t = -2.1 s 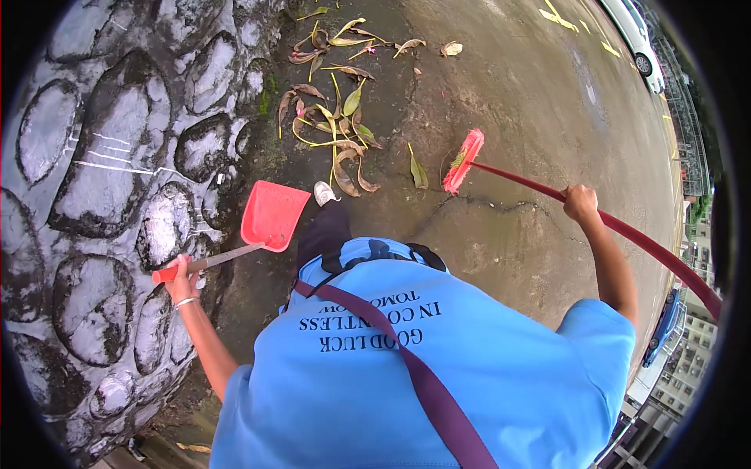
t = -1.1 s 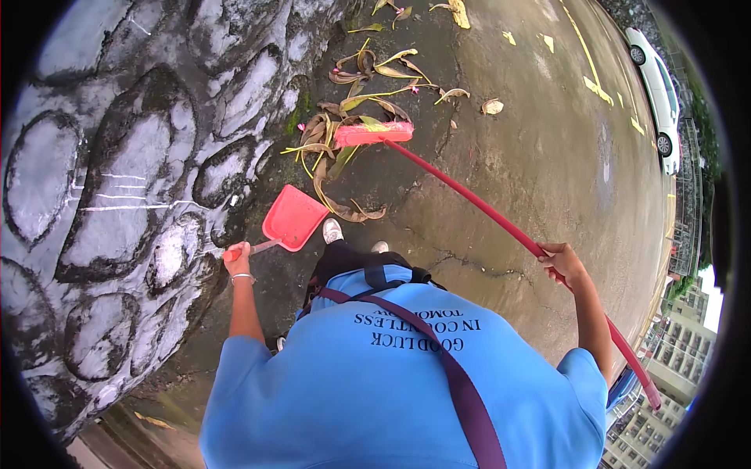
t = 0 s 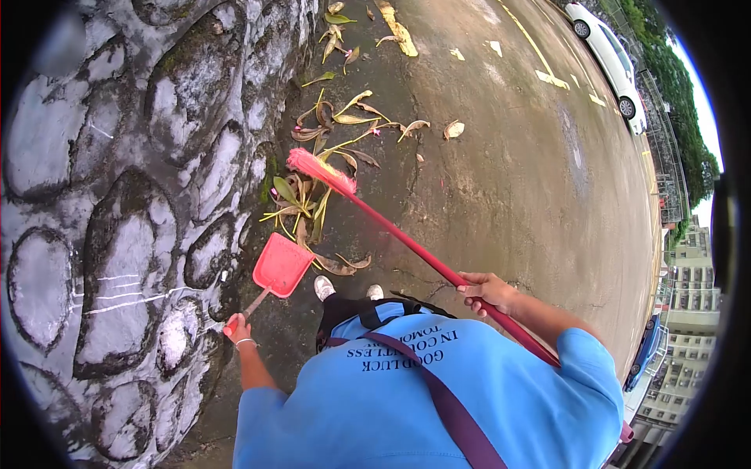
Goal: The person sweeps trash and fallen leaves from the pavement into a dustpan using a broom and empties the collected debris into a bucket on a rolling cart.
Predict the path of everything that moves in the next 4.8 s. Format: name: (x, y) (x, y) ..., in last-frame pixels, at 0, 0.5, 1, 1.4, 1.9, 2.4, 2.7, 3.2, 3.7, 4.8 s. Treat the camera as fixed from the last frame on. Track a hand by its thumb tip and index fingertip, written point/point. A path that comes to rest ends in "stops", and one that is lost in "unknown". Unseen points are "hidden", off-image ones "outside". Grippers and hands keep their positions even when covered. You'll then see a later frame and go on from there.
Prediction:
red long-handled broom: (405, 239) (500, 207) (521, 148) (509, 125) (495, 37) (478, 9) outside outside outside outside
left hand: (241, 314)/(237, 314) (234, 322)/(230, 326) (313, 290)/(309, 291) (363, 186)/(358, 184) (449, 59)/(446, 66) (491, 25)/(490, 27) (474, 1)/(473, 4) outside outside outside
right hand: (463, 291)/(457, 277) (519, 263)/(520, 249) (528, 172)/(530, 171) (535, 147)/(520, 139) (540, 66)/(528, 61) (530, 31)/(520, 28) (517, 6)/(510, 2) outside outside outside

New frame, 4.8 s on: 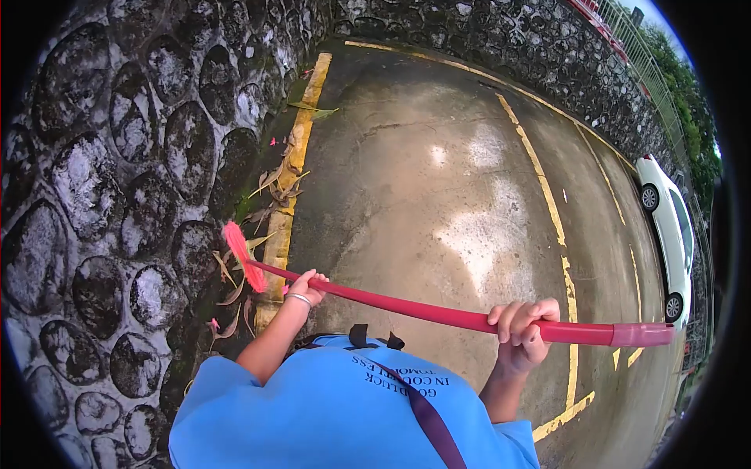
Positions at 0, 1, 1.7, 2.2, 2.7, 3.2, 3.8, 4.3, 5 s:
red long-handled broom: (352, 294) (352, 74) (349, 17) (346, 5) (329, 7) (325, 7) (335, 9) (293, 33) (300, 19)
left hand: (313, 269)/(313, 272) (331, 115)/(330, 118) (341, 41)/(342, 42) (341, 22)/(341, 23) (329, 21)/(329, 22) (318, 27)/(318, 30) (332, 28)/(333, 29) (285, 62)/(287, 63) (291, 41)/(292, 44)
right hand: (538, 330)/(535, 313) (405, 15)/(403, 15) outside outside outside outside outside outside outside

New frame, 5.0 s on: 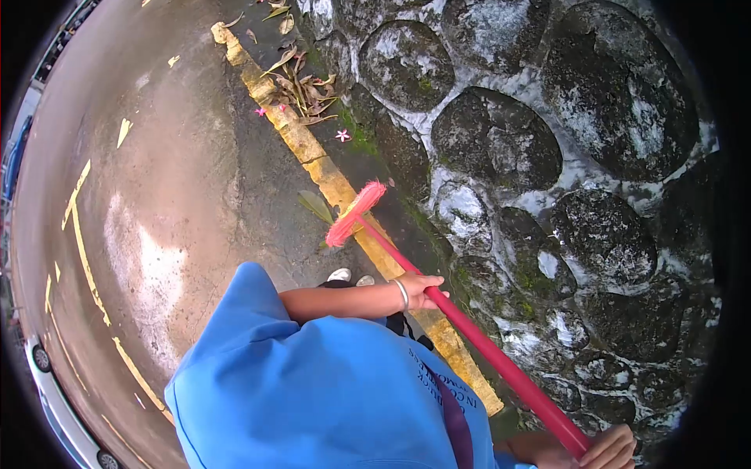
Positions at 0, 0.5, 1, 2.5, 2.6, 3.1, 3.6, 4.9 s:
red long-handled broom: (437, 295) (368, 193) (259, 44) outside outside outside outside outside
left hand: (441, 273)/(438, 275) (376, 191)/(375, 194) (304, 64)/(301, 72) outside (227, 7)/(229, 10) outside (214, 1)/(216, 3) outside

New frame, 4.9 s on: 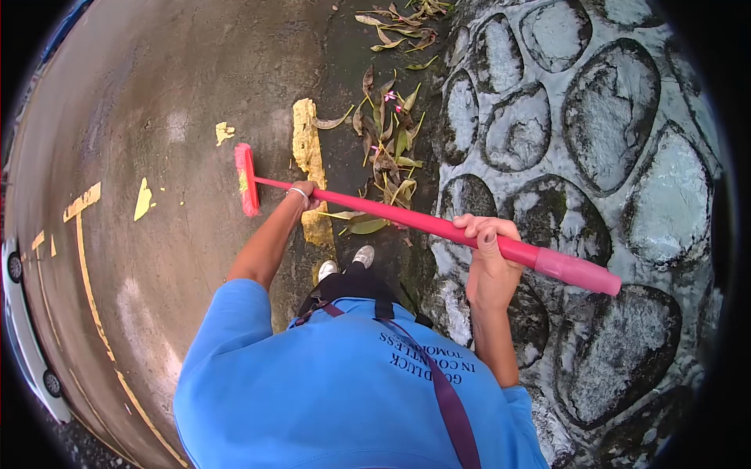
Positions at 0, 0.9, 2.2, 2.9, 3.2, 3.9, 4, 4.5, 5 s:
red long-handled broom: (346, 200) (426, 159) outside (481, 96) (472, 18) (475, 35) (471, 51) (454, 39) (450, 78)
left hand: (318, 186)/(318, 189) (455, 212)/(454, 217) (466, 37)/(465, 42) (463, 152)/(464, 158) (459, 61)/(461, 65) (469, 113)/(467, 116) (465, 128)/(462, 130) (446, 105)/(443, 105) (441, 155)/(438, 156)

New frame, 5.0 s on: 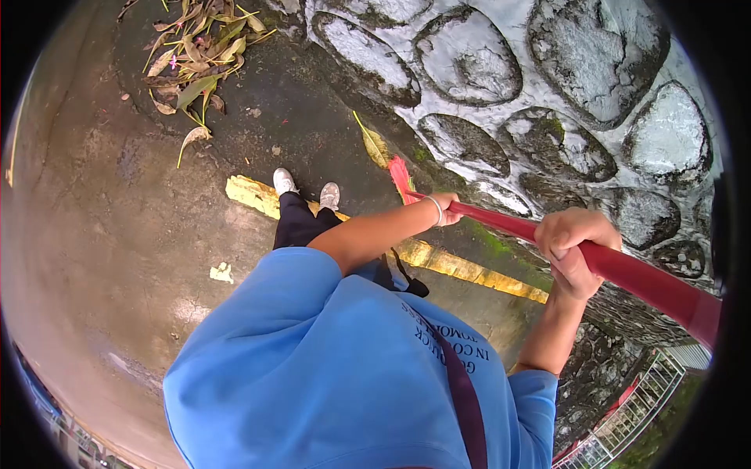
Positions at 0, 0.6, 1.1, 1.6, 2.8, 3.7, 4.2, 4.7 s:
red long-handled broom: (467, 210) (463, 236) (419, 201) (382, 109) (146, 98) hidden hidden hidden
left hand: (459, 198)/(459, 204) (463, 207)/(458, 213) (420, 172)/(416, 179) (379, 90)/(384, 96) (186, 110)/(187, 114) outside outside outside
right hand: (560, 243)/(565, 236) (564, 373)/(577, 363) (539, 413)/(553, 404) (672, 172)/(692, 139) unknown

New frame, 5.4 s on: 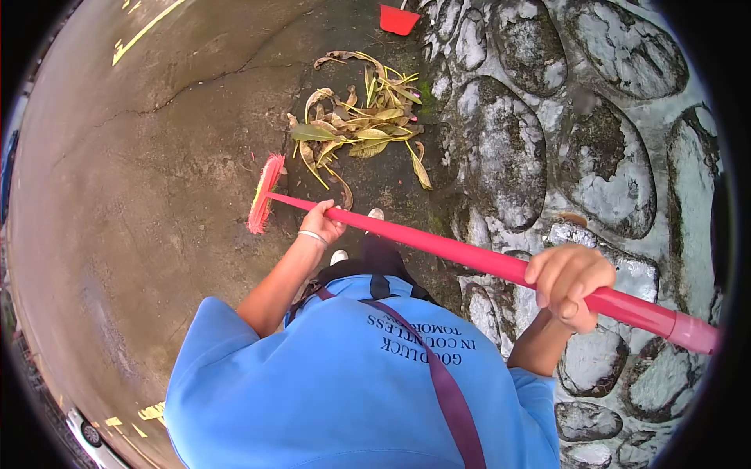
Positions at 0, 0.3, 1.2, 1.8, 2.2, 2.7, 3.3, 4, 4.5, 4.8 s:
red long-handled broom: (358, 220) (370, 165) (284, 71) (289, 6) outside outside outside outside outside outside
pile of fallen leaves: (358, 121) (358, 121) (358, 121) outside (366, 98) (366, 98) (366, 98) outside outside outside
left hand: (333, 200)/(334, 204) (342, 166)/(343, 170) (276, 99)/(279, 103) (329, 46)/(329, 48) outside (381, 5)/(380, 8) outside outside outside outside
right hand: (562, 314)/(572, 301) (502, 143)/(504, 136) outside outside outside outside outside unknown

